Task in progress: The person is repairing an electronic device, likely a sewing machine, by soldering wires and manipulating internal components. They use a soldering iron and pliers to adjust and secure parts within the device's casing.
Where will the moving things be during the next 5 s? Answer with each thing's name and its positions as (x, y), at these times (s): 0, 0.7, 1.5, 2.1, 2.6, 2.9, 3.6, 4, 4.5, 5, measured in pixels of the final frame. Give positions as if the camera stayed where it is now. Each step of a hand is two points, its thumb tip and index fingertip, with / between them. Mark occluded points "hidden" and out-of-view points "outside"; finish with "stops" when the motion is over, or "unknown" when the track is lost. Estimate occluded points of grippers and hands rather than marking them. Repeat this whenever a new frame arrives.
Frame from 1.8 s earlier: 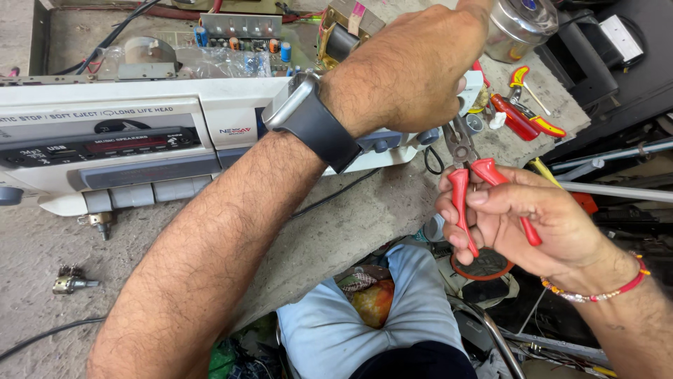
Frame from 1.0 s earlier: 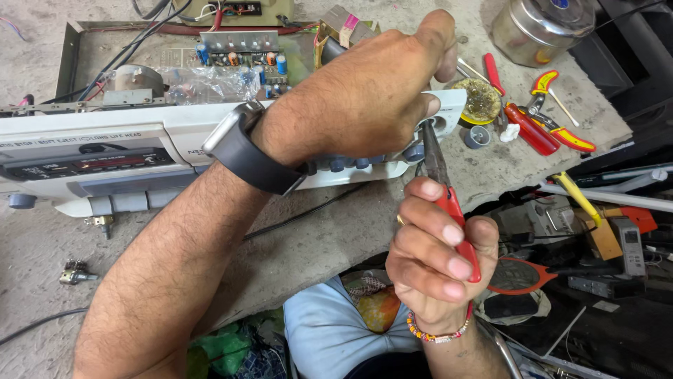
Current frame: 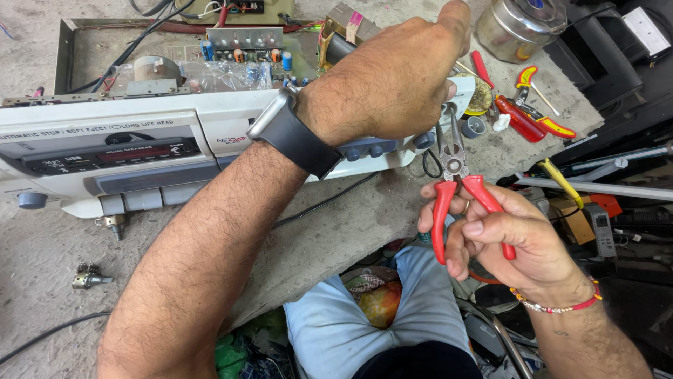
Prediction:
red-handled needle-nose pliers: (457, 182) (448, 179) (443, 187) (446, 186) (454, 181) (452, 180) (455, 176) (451, 181) (449, 211) (459, 190)
left hand: (429, 78)/(443, 32) (433, 90)/(446, 25) (422, 86)/(446, 44) (425, 89)/(444, 40) (428, 92)/(433, 51) (427, 95)/(434, 51) (429, 94)/(441, 50) (435, 94)/(444, 49) (427, 86)/(447, 34) (436, 86)/(433, 40)
right hand: (477, 226)/(436, 205) (465, 207)/(419, 190) (458, 235)/(410, 198) (459, 223)/(416, 204) (474, 214)/(426, 204) (464, 196)/(425, 194) (479, 184)/(436, 185) (478, 205)/(438, 186) (454, 264)/(413, 210) (470, 246)/(432, 208)

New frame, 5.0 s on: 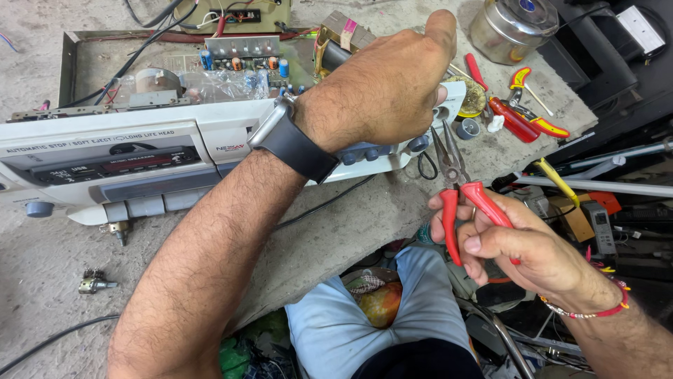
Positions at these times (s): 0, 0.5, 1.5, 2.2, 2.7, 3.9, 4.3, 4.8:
red-handled needle-nose pliers: (461, 189) (455, 184) (454, 181) (451, 180) (464, 176) (534, 109) (534, 101) (534, 101)
gray-blue control knob: (468, 128) (468, 128) (468, 128) (468, 128) (468, 128) (468, 128) (483, 134) (466, 151)
left hand: (435, 89)/(431, 45) (423, 89)/(432, 40) (427, 94)/(447, 31) (431, 95)/(445, 42) (434, 95)/(439, 61) (433, 88)/(442, 49) (427, 84)/(438, 37) (436, 84)/(443, 32)
right hand: (473, 245)/(434, 208) (475, 226)/(435, 200) (459, 215)/(433, 201) (477, 213)/(421, 194) (493, 203)/(431, 186) (504, 131)/(523, 114) (459, 137)/(485, 126) (445, 159)/(483, 143)

